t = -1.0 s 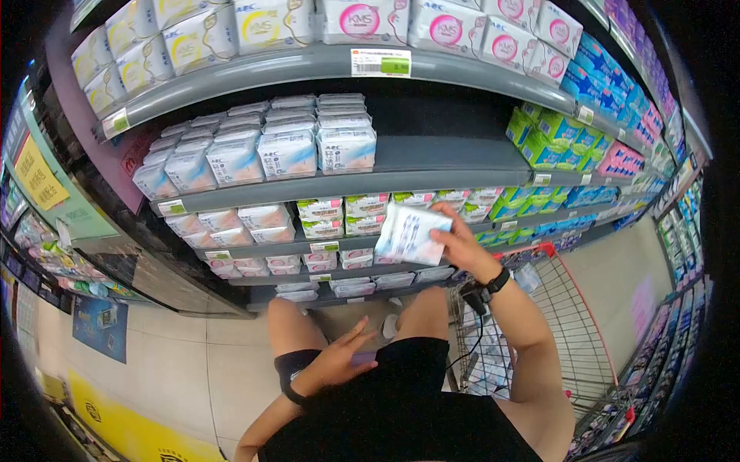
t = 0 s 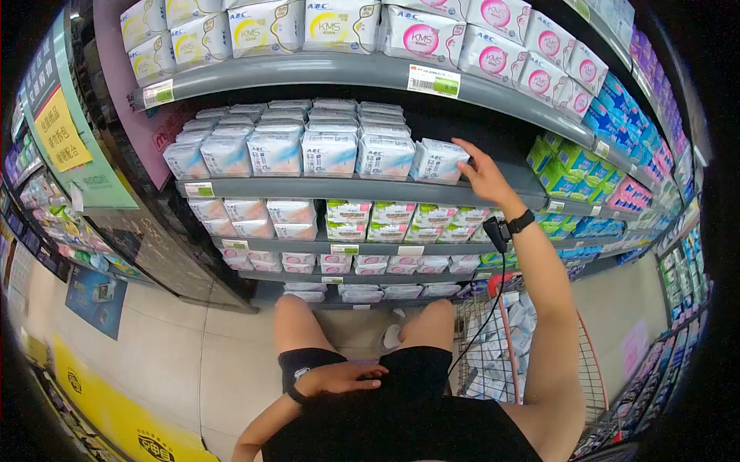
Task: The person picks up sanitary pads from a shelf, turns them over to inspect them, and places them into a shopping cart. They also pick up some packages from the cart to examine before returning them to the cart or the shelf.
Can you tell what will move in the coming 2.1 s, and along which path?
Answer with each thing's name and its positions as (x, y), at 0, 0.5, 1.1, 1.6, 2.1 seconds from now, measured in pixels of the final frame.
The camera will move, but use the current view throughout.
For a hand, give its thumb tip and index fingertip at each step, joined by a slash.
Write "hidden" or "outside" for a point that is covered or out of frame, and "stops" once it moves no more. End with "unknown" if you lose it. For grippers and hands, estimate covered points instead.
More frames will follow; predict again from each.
left hand: (379, 384)/(387, 372) (378, 387)/(388, 373) (385, 394)/(394, 383) (386, 393)/(408, 381) (387, 389)/(400, 378)
right hand: (460, 166)/(454, 142) (472, 186)/(479, 145) (560, 268)/(564, 258) (575, 330)/(576, 328) (507, 392)/(515, 393)

